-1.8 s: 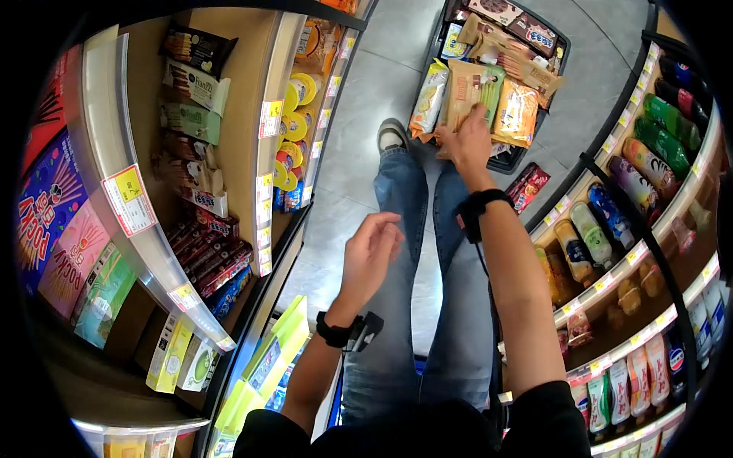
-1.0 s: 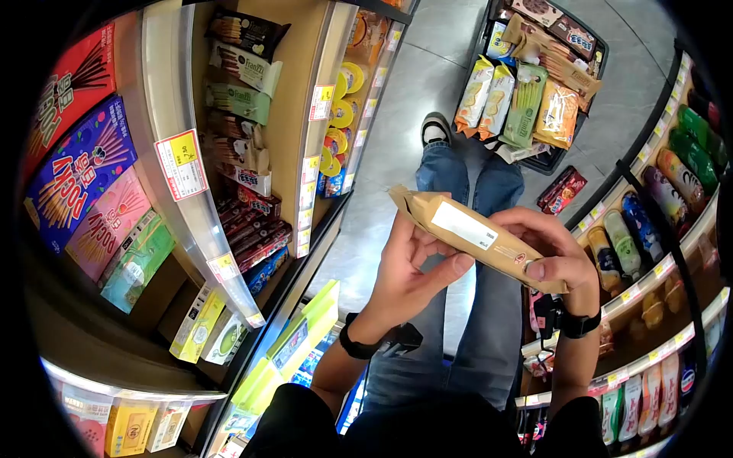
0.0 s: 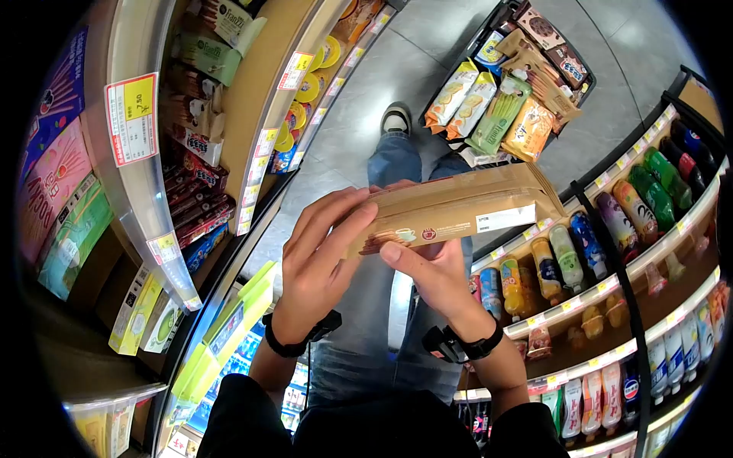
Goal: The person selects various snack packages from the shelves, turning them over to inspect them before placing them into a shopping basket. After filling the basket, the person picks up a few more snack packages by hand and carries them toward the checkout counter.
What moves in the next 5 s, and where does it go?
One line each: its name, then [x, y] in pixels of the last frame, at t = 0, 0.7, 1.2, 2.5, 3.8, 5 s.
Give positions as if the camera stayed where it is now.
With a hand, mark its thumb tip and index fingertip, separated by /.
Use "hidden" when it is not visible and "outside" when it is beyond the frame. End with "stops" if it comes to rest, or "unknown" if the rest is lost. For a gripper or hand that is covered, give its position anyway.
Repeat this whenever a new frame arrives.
tan biscuit stick pack: [449, 210] [202, 118] [203, 91] [205, 69] [205, 69] hidden
tan biscuit stick pack: [538, 76] [538, 76] [538, 76] [540, 69] [445, 154] [187, 125]
left hand: [367, 236]/[371, 203] [180, 115]/[169, 112] [213, 76]/[198, 77] [232, 97]/[206, 85] [472, 190]/[448, 138] [183, 136]/[174, 132]
right hand: [380, 251]/[400, 187] [398, 216]/[390, 204] [409, 210]/[402, 198] [561, 111]/[577, 97] [498, 215]/[521, 182] [465, 173]/[466, 151]

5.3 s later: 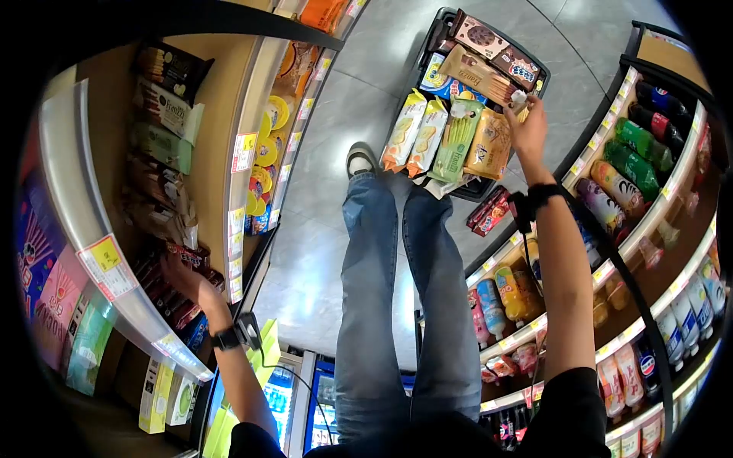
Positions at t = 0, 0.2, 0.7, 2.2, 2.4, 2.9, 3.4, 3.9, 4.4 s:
tan biscuit stick pack: [481, 77] [481, 76] [475, 81] [380, 196] [374, 196] [389, 191] [370, 212] [339, 240] [335, 272]
dark brown cookie pack: [497, 49] [497, 49] [497, 49] [492, 30] [489, 32] [504, 40] [530, 198] [519, 227] [519, 238]
left hand: [183, 261]/[168, 251] [203, 284]/[195, 273] [264, 275]/[266, 261] [388, 210]/[383, 185] [382, 213]/[378, 190] [399, 206]/[390, 182] [399, 231]/[375, 164] [375, 275]/[355, 183] [387, 300]/[366, 228]
right hand: [507, 108]/[529, 98] [499, 99]/[529, 97] [502, 110]/[513, 100] [516, 54]/[509, 24] [507, 50]/[500, 20] [512, 75]/[522, 48] [535, 257]/[481, 197] [504, 296]/[489, 260] [503, 288]/[474, 230]

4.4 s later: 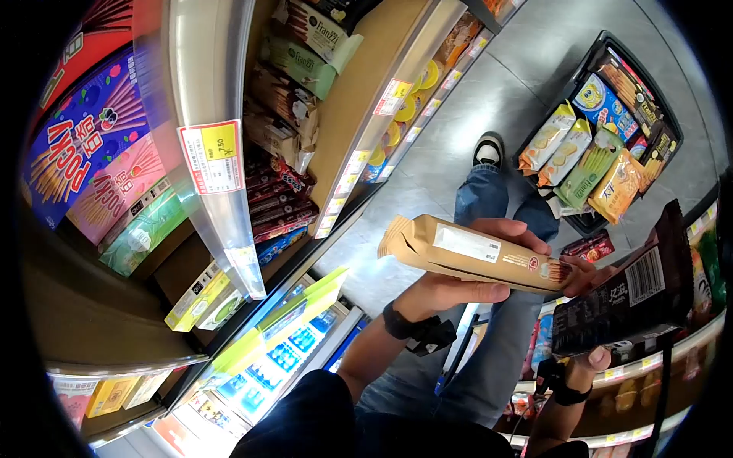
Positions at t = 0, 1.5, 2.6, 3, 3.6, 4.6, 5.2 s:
tan biscuit stick pack: [475, 254] [327, 187] [285, 116] [285, 116] [285, 116] hidden hidden
dark brown cookie pack: [628, 292] [561, 244] [491, 250] [488, 278] [554, 298] [534, 327] [554, 356]
left hand: [504, 301]/[517, 222] [305, 205]/[322, 174] [434, 227]/[432, 169] [457, 302]/[479, 228] [458, 268]/[494, 221] [486, 343]/[500, 292] [503, 360]/[521, 319]
right hand: [598, 333]/[591, 266] [549, 307]/[545, 245] [487, 299]/[505, 233] [543, 284]/[467, 306] [549, 343]/[542, 254] [529, 355]/[576, 287] [544, 372]/[590, 310]

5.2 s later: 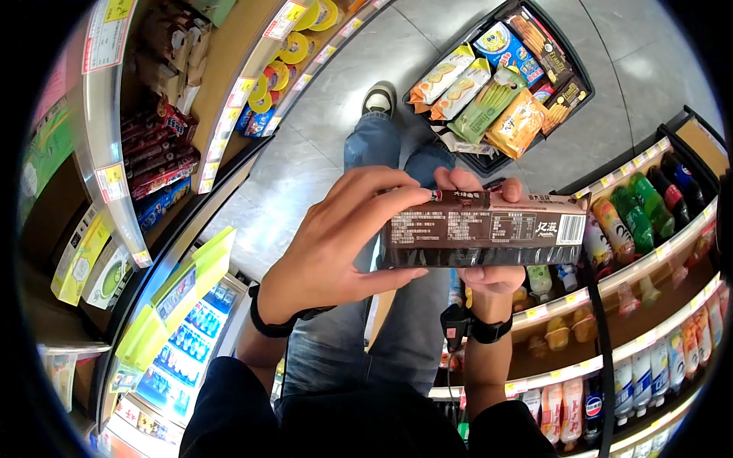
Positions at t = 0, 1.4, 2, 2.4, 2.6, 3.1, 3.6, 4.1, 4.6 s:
dark brown cookie pack: [483, 229] [171, 177] [167, 139] [168, 124] [168, 124] [168, 124] hidden hidden hidden
green biscuit stick pack: [487, 105] [487, 105] [487, 105] [487, 105] [487, 105] [490, 105] [485, 105] [500, 129] [468, 134]
left hand: [413, 267]/[426, 196] [177, 198]/[189, 186] [189, 159]/[174, 143] [207, 148]/[195, 131] [270, 138]/[270, 118] [471, 141]/[470, 125] [467, 134]/[471, 115] [514, 150]/[501, 107] [451, 75]/[503, 149]
right hand: [471, 275]/[511, 187] [256, 233]/[253, 209] [291, 237]/[285, 223] [336, 223]/[331, 207] [389, 194]/[388, 181] [518, 117]/[538, 102] [512, 83]/[527, 82] [563, 103]/[559, 96] [555, 98]/[556, 70]

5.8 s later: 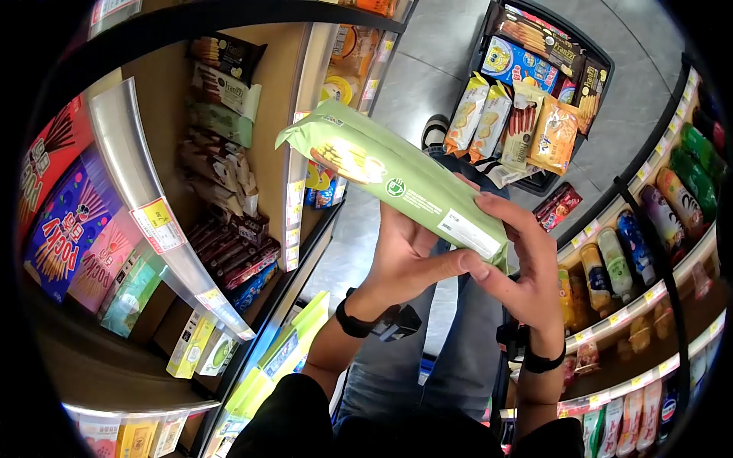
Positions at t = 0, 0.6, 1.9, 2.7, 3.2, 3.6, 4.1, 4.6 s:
green biscuit stick pack: [395, 183] [290, 167] [217, 124] stops
black Franzzi biscuit pack: [538, 39] [538, 39] [538, 39] [538, 40] [525, 99] [464, 194] [451, 166] [404, 172]
left hand: [475, 261]/[431, 160] [283, 197]/[267, 181] [464, 171]/[463, 159] [465, 158]/[466, 145] [473, 155]/[466, 133] [476, 229]/[478, 124] [459, 210]/[433, 123] [398, 154]/[415, 116]
right hand: [471, 269]/[484, 206] [291, 197]/[287, 161] [568, 172]/[574, 157] [573, 65]/[567, 36] [568, 133]/[558, 125] [540, 204]/[479, 230] [505, 218]/[522, 155] [480, 217]/[500, 192]

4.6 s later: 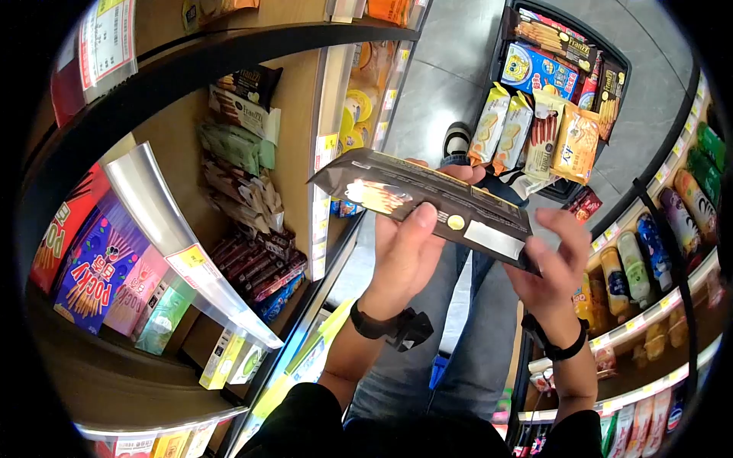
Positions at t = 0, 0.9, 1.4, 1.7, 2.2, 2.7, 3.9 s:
black Franzzi biscuit pack: [429, 206] [507, 249] [503, 260] [503, 257] [514, 260] outside hidden
left hand: [425, 206]/[440, 157] [545, 217]/[529, 242] [541, 234]/[527, 256] [542, 224]/[530, 251] [554, 225]/[539, 252] unknown
right hand: [502, 252]/[521, 234] [451, 312]/[456, 321] [468, 302]/[460, 314] [471, 302]/[462, 314] [491, 307]/[516, 303] unknown

